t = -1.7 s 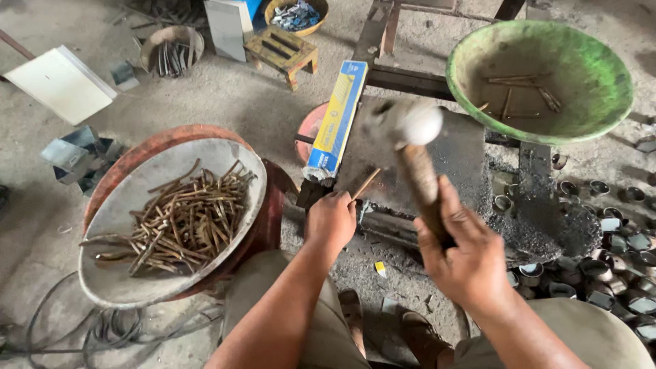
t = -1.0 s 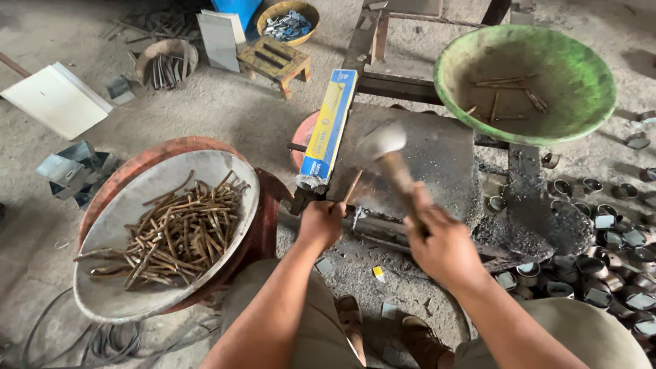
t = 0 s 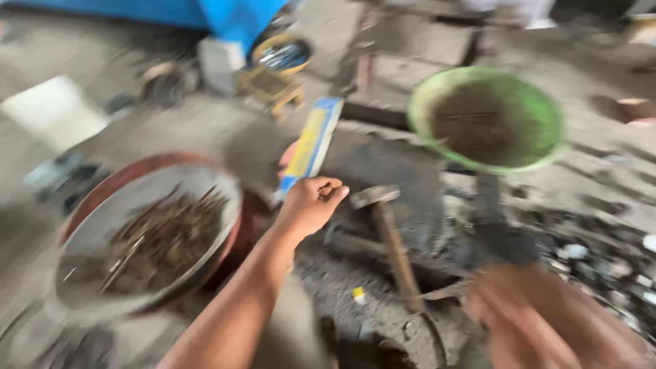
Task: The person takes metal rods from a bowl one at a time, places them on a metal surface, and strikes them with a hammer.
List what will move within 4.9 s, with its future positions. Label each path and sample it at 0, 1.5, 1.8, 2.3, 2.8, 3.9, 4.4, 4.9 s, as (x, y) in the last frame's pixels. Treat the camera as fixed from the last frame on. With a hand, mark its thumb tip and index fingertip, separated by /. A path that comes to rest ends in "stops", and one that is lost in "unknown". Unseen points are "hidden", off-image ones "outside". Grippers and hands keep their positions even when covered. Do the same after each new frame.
hammer with wooden handle: (391, 236) (385, 214) (383, 214) (386, 183) (381, 180) (388, 224) stops
short rusty metal rod: hidden (308, 187) (321, 198) (332, 201) (333, 203) (412, 147) hidden hidden
left hand: (346, 190)/(340, 188) (295, 187)/(293, 186) (310, 214)/(309, 215) (319, 211)/(317, 220) (321, 213)/(318, 223) (388, 152)/(393, 157) (261, 173)/(268, 172) (224, 194)/(233, 187)
right hand: (428, 243)/(437, 223) (388, 264)/(410, 218) (387, 244)/(388, 224) (385, 243)/(408, 202) (385, 239)/(403, 199) (383, 268)/(408, 233) (385, 267)/(409, 230) (393, 254)/(419, 220)

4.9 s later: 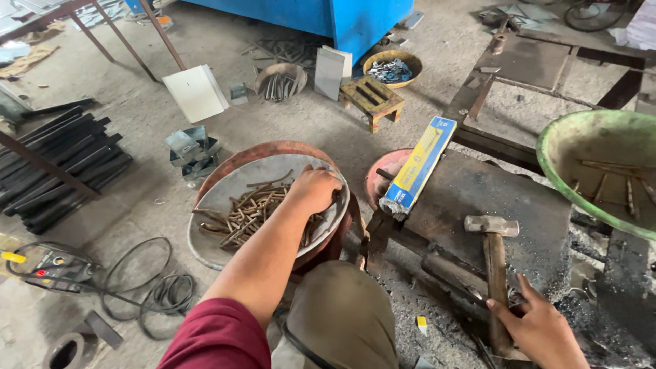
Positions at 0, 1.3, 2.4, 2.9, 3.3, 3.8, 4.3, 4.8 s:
hammer with wooden handle: (495, 264) (496, 264) (474, 243) outside (529, 220) (470, 252) (651, 235) (614, 214)
left hand: (329, 194)/(338, 190) (416, 248)/(417, 240) (412, 248)/(413, 254) (416, 249)/(415, 253) (414, 249)/(416, 253) (411, 252)/(413, 255) (411, 250)/(410, 254) (415, 244)/(410, 250)
right hand: (489, 302)/(526, 273) (478, 308)/(520, 267) (486, 297)/(501, 287) (592, 304)/(600, 289) (522, 291)/(529, 294) (492, 289)/(515, 287) (552, 281)/(549, 291) (539, 297)/(558, 286)

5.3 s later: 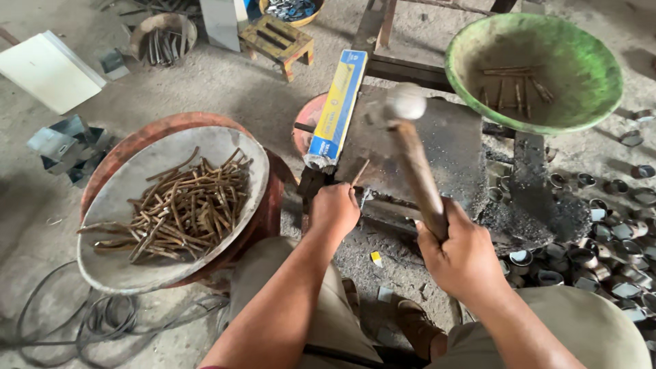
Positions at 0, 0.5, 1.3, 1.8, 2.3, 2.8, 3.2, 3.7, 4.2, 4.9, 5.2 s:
hammer with wooden handle: (416, 162) (457, 197) (509, 185) (433, 167) (430, 173) (467, 142) (457, 147) (467, 150) (481, 156) (466, 164) (462, 190)
right hand: (424, 226)/(436, 215) (433, 229)/(438, 238) (436, 236)/(443, 237) (430, 227)/(445, 214) (440, 227)/(450, 211) (451, 214)/(464, 202) (439, 217)/(451, 196) (438, 216)/(444, 206) (438, 219)/(445, 208) (432, 222)/(440, 209) (425, 235)/(430, 233)

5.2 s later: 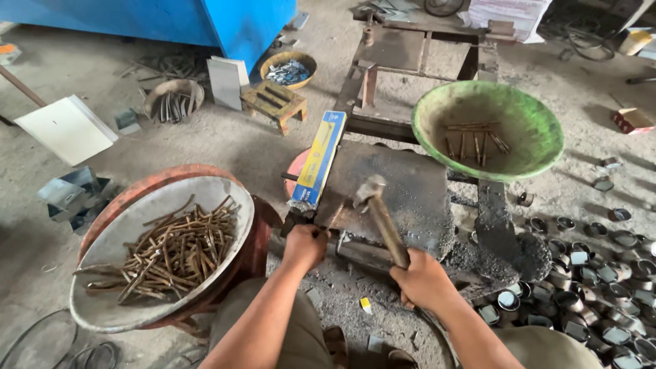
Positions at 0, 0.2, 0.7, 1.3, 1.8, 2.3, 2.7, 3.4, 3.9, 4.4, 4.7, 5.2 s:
hammer with wooden handle: (383, 220) (416, 224) (413, 220) (347, 252) (347, 252) (347, 252) (347, 252) (380, 231) (393, 181) (315, 219) (233, 146) (322, 193)
short rusty metal rod: (334, 217) (343, 185) hidden hidden hidden hidden hidden hidden hidden hidden hidden hidden
rusty metal rod: hidden hidden hidden hidden (171, 204) hidden hidden (341, 220) (372, 209) (336, 217) (342, 211) (342, 211)
left hand: (328, 232)/(324, 235) (344, 198)/(341, 207) (372, 198)/(367, 190) (169, 216)/(168, 213) (182, 211)/(178, 205) (366, 263)/(370, 256) (352, 272)/(353, 265) (328, 234)/(330, 234) (352, 239)/(356, 234) (325, 233)/(327, 236) (331, 228)/(329, 236) (330, 229)/(328, 236)
right hand: (396, 272)/(401, 270) (389, 268)/(394, 271) (377, 276)/(391, 287) (399, 239)/(408, 246) unknown

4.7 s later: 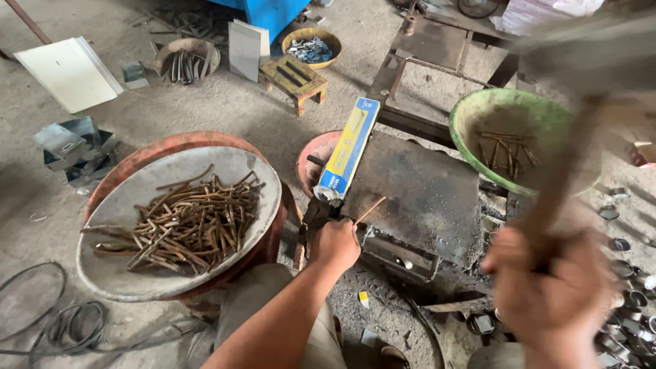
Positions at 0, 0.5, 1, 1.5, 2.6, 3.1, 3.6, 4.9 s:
hammer with wooden handle: (569, 154) (425, 200) (417, 220) (537, 169) (464, 199) (445, 225) (401, 237) (403, 248)
rusty metal rod: (368, 211) (367, 211) (365, 217) (362, 218) (363, 221) (365, 220) (355, 225) hidden
left hand: (355, 227)/(350, 235) (352, 228)/(348, 235) (350, 235)/(345, 240) (350, 236)/(343, 243) (351, 235)/(346, 240) (349, 233)/(344, 233) (350, 230)/(345, 233) (422, 202)/(409, 191)
right hand: (493, 238)/(509, 227) (428, 262)/(435, 257) (419, 264)/(430, 246) (470, 240)/(479, 231) (445, 256)/(462, 224) (434, 266)/(451, 236) (414, 276)/(428, 246) (403, 296)/(421, 267)

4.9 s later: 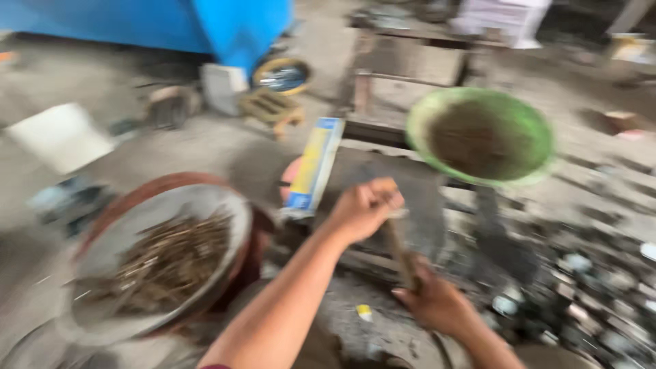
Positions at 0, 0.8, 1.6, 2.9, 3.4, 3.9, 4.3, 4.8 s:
hammer with wooden handle: (398, 246) (426, 231) (412, 243) (387, 215) (376, 224) (413, 244) (422, 243) (426, 238)
short rusty metal rod: hidden hidden (342, 228) (349, 225) (348, 224) (358, 215) hidden hidden
left hand: (398, 200)/(388, 191) (165, 260)/(167, 255) (329, 234)/(323, 233) (336, 235)/(336, 241) (338, 236)/(335, 238) (347, 213)/(346, 218) (433, 203)/(429, 186) (205, 242)/(203, 231)
right hand: (403, 294)/(419, 263) (426, 261)/(455, 229) (409, 259)/(406, 248) (401, 251)/(406, 213) (391, 266)/(392, 228) (407, 269)/(420, 244) (412, 275)/(430, 246) (421, 265)/(444, 234)

